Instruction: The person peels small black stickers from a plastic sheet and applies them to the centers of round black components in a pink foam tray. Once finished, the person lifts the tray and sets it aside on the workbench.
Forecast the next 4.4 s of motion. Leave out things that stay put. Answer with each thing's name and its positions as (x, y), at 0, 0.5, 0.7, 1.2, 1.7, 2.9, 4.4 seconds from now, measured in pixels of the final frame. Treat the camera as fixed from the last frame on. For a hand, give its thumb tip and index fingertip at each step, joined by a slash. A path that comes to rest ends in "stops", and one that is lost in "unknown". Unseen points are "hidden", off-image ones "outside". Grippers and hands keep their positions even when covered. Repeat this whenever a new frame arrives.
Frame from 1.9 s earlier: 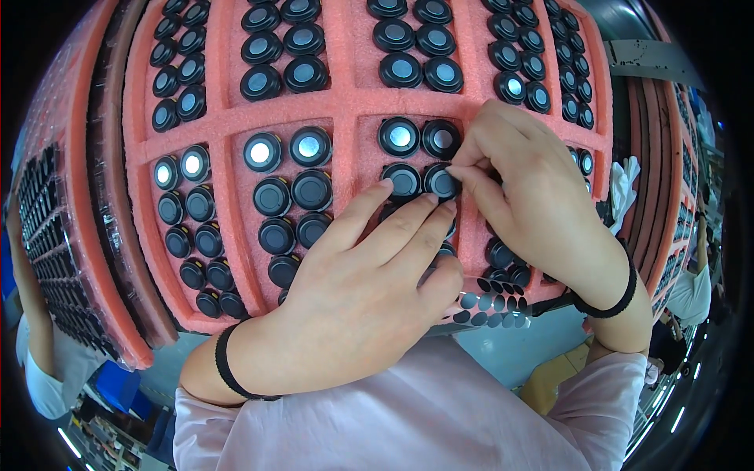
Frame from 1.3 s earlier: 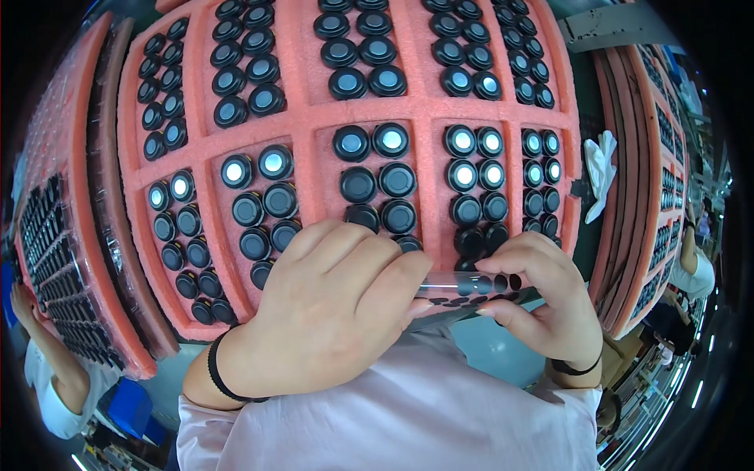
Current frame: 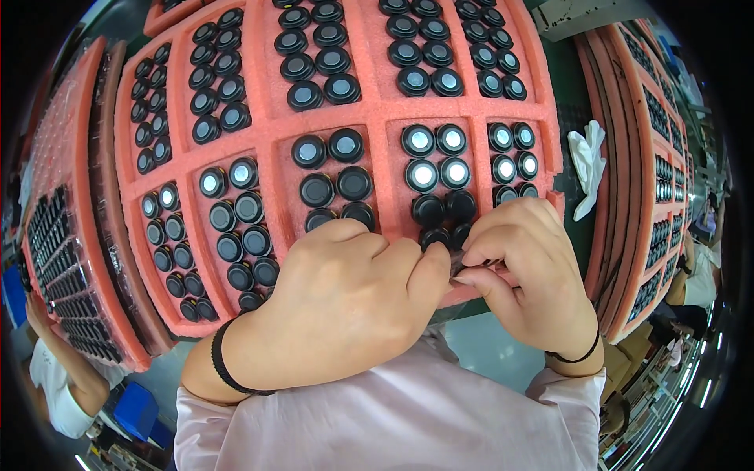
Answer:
clear plastic sheet of black stickers: (457, 271) (463, 270) (456, 276) (458, 277) (459, 277) (456, 256) (486, 280)
small round black sticker: hidden (450, 206) (427, 174) stops
left hand: (421, 295)/(431, 258) (416, 294)/(410, 256) (414, 295)/(409, 257) (414, 294)/(405, 259) (414, 291)/(405, 258) (415, 274)/(429, 231) (437, 293)/(450, 253)
right hand: (466, 276)/(477, 262) (458, 209)/(469, 194) (442, 174)/(448, 166) (439, 172)/(444, 166) (436, 174)/(443, 167) (469, 255)/(479, 237) (471, 171)/(476, 164)

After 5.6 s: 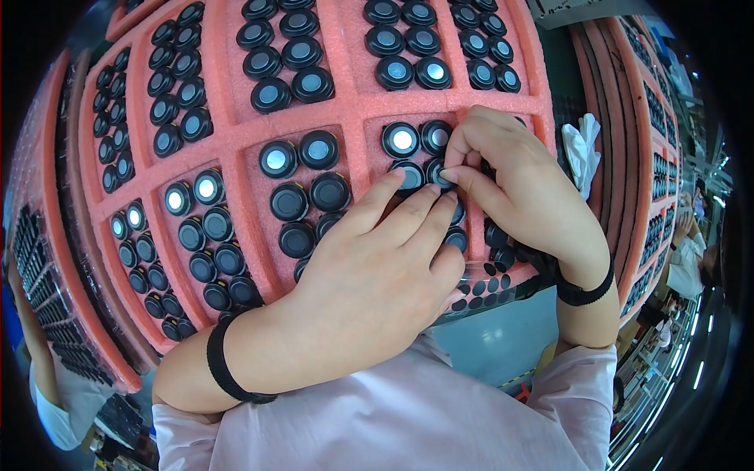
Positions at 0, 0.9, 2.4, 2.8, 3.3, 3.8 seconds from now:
clear plastic sheet of black stickers: hidden (482, 284) (525, 236) (512, 228) (506, 232) (503, 265)
small round black sticker: hidden hidden hidden hidden (562, 204) (513, 160)
right hand: (462, 170)/(465, 162) (491, 196)/(462, 166) (534, 237)/(552, 225) (523, 231)/(542, 215) (535, 203)/(551, 194) (508, 168)/(516, 163)

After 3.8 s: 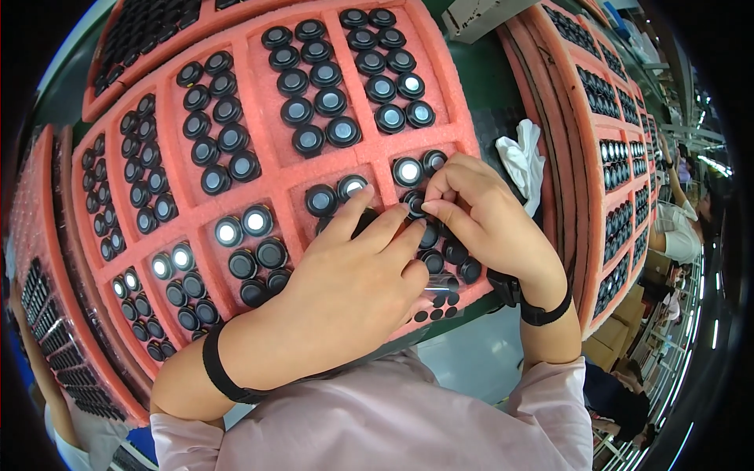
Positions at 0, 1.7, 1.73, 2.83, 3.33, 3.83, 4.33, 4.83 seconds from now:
clear plastic sheet of black stickers: (436, 299) (445, 283) (443, 284) (444, 268) (465, 290) (459, 287) stops
small round black sticker: hidden hidden hidden (466, 266) (451, 189) (447, 190) stops
left hand: (404, 302)/(404, 273) (398, 302)/(394, 276) (395, 303)/(390, 278) (409, 284)/(388, 268) (433, 294)/(426, 268) (428, 290)/(422, 263) stops
right hand: (432, 205)/(439, 199) (460, 280)/(465, 265) (458, 285)/(463, 269) (472, 264)/(479, 252) (458, 191)/(463, 185) (453, 192)/(458, 187) stops

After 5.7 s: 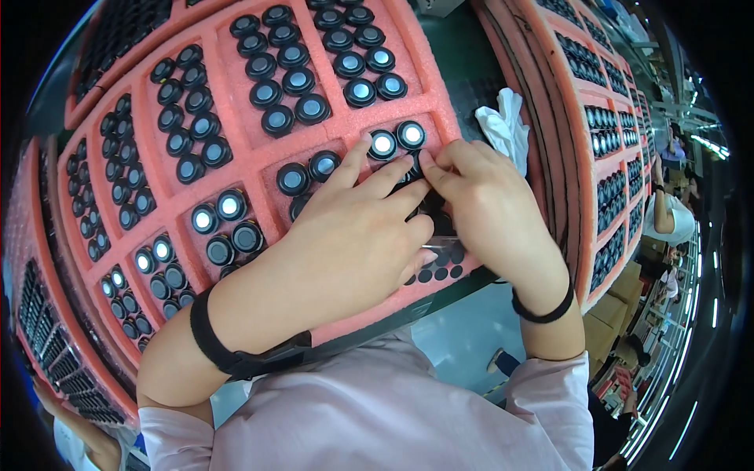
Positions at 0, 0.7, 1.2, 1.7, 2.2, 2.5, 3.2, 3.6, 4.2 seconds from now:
clear plastic sheet of black stickers: (438, 261) (356, 365) (247, 457) outside outside (253, 461) (213, 448) (179, 422) (162, 361)
small round black sticker: hidden hidden hidden hidden hidden hidden hidden (151, 451) (100, 316)
left hand: (411, 262)/(402, 236) (335, 392)/(311, 342) outside/(206, 456) outside outside (272, 467)/(237, 459) (244, 462)/(197, 438) (194, 434)/(156, 406) (172, 372)/(145, 354)
right hand: (451, 183)/(428, 161) (382, 379)/(367, 334) (304, 445)/(278, 423) outside outside (263, 465)/outside (220, 451)/(200, 455) (171, 428)/(152, 430) (111, 297)/(108, 291)

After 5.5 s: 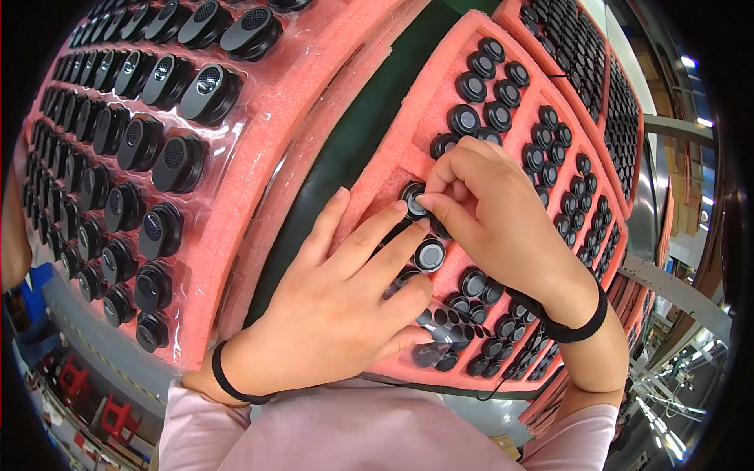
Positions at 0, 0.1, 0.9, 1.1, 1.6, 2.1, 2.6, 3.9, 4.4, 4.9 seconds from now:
clear plastic sheet of black stickers: hidden hidden (458, 348) (461, 349) (461, 346) (460, 345) (454, 352) (444, 346) (443, 347) (462, 377)
right hand: (431, 197)/(444, 192) (432, 197)/(445, 192) (456, 360)/(466, 334) (458, 355)/(468, 334) (459, 347)/(470, 327) (458, 338)/(468, 320) (458, 340)/(467, 325) (464, 218)/(468, 211) (462, 213)/(470, 207) (493, 347)/(495, 313)

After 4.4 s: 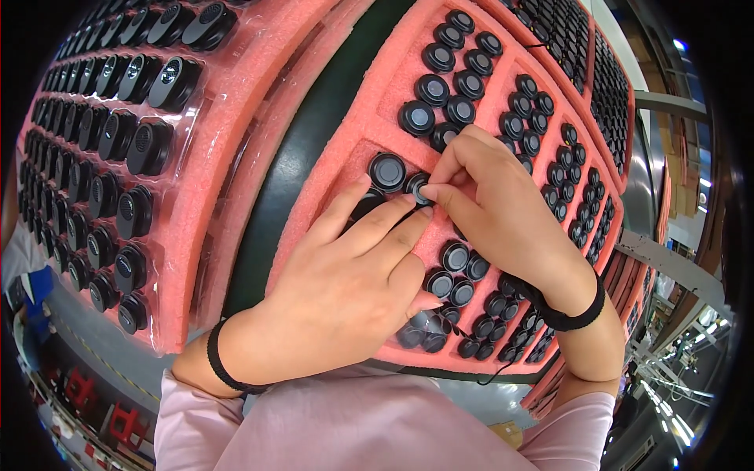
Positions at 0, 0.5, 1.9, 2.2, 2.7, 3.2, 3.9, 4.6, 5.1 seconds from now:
clear plastic sheet of black stickers: (424, 325) (442, 356) (496, 374) (493, 367) (489, 331) (478, 315) (482, 313) stops
small round black sticker: hidden hidden hidden hidden (502, 364) (474, 220) stops
left hand: (415, 309)/(392, 277) (412, 342)/(383, 309) (466, 372)/(492, 358) (467, 370)/(487, 350) (447, 346)/(460, 312) (434, 322)/(445, 293) (441, 327)/(431, 297) (437, 322)/(434, 293) (446, 318)/(458, 286)
right hand: (437, 185)/(445, 178) (474, 323)/(476, 286) (495, 370)/(514, 370) (496, 370)/(513, 367) (505, 359)/(521, 353) (484, 222)/(491, 217) (481, 223)/(488, 219) (483, 217)/(495, 212) (481, 317)/(493, 300)

